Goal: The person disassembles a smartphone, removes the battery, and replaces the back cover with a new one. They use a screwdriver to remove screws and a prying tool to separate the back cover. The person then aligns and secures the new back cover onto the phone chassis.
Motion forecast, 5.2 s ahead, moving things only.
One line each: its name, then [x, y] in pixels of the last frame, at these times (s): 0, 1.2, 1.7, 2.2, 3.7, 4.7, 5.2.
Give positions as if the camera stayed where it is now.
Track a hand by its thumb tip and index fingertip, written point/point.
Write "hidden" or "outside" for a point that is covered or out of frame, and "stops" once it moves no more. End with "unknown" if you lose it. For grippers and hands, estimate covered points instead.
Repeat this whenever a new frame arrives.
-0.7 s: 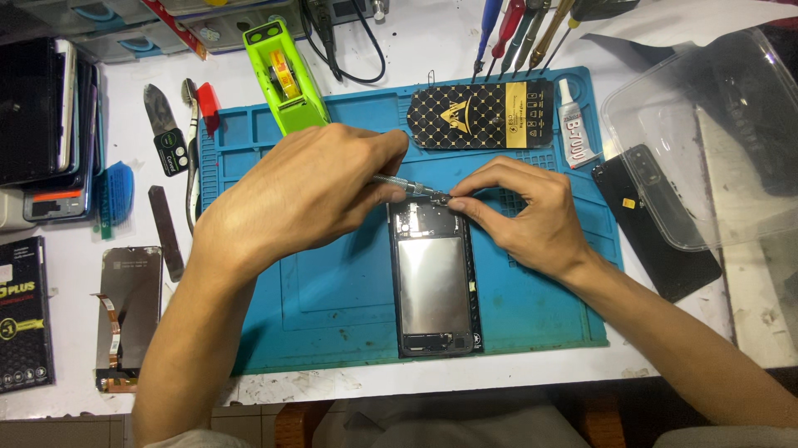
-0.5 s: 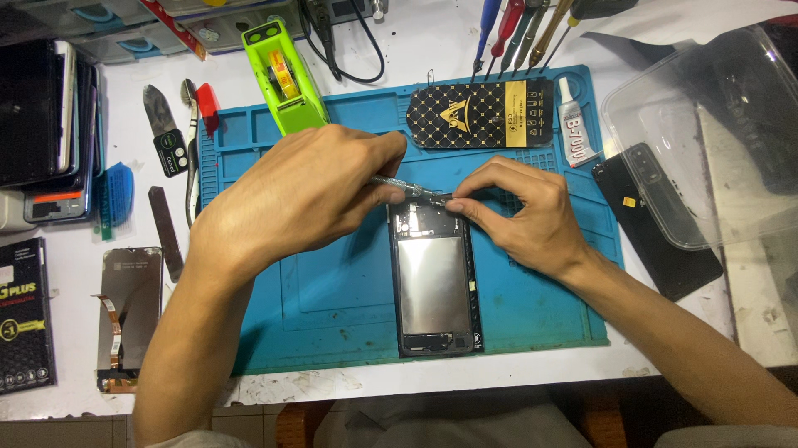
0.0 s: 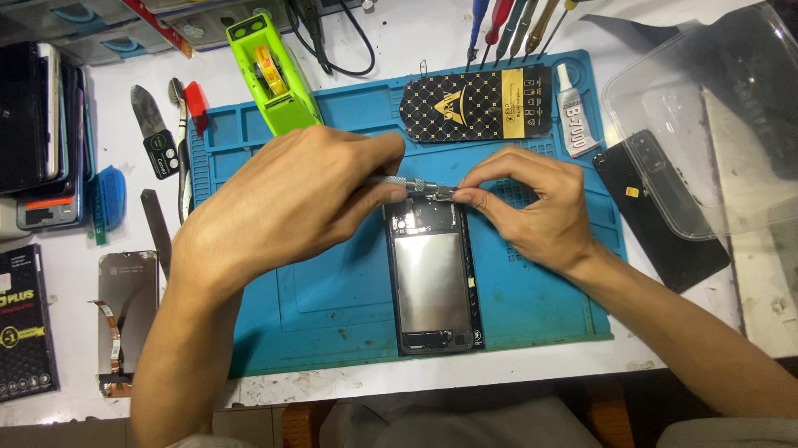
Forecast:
grey-blue precision knife with metal tip: [407, 184] hidden hidden hidden hidden [415, 199] [412, 200]
left hand: [408, 195]/[361, 192] [453, 220]/[398, 218] [411, 207]/[411, 219] [425, 218]/[426, 224] [428, 229]/[429, 260] [408, 201]/[380, 209] [416, 211]/[387, 204]
right hand: [452, 199]/[464, 195] [440, 253]/[433, 208] [459, 267]/[445, 212] [460, 268]/[441, 206] [466, 260]/[447, 206] [446, 213]/[444, 200] [445, 209]/[441, 204]

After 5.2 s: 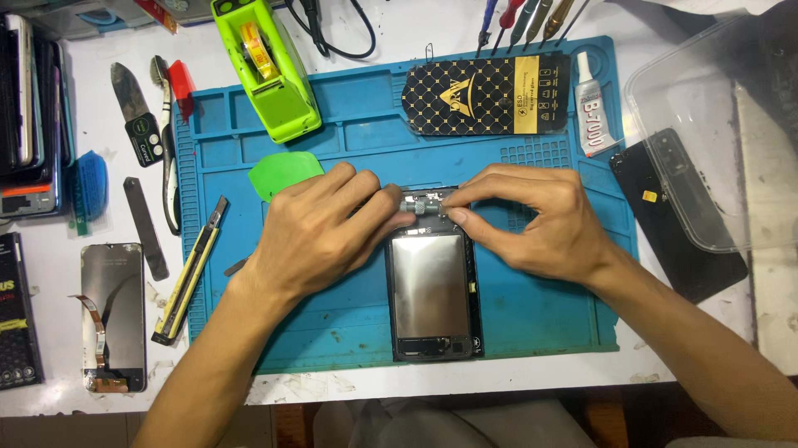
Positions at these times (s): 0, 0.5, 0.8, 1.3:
right hand: [449, 216]/[444, 211] [456, 204]/[454, 199] [456, 208]/[458, 198] [455, 207]/[461, 202]

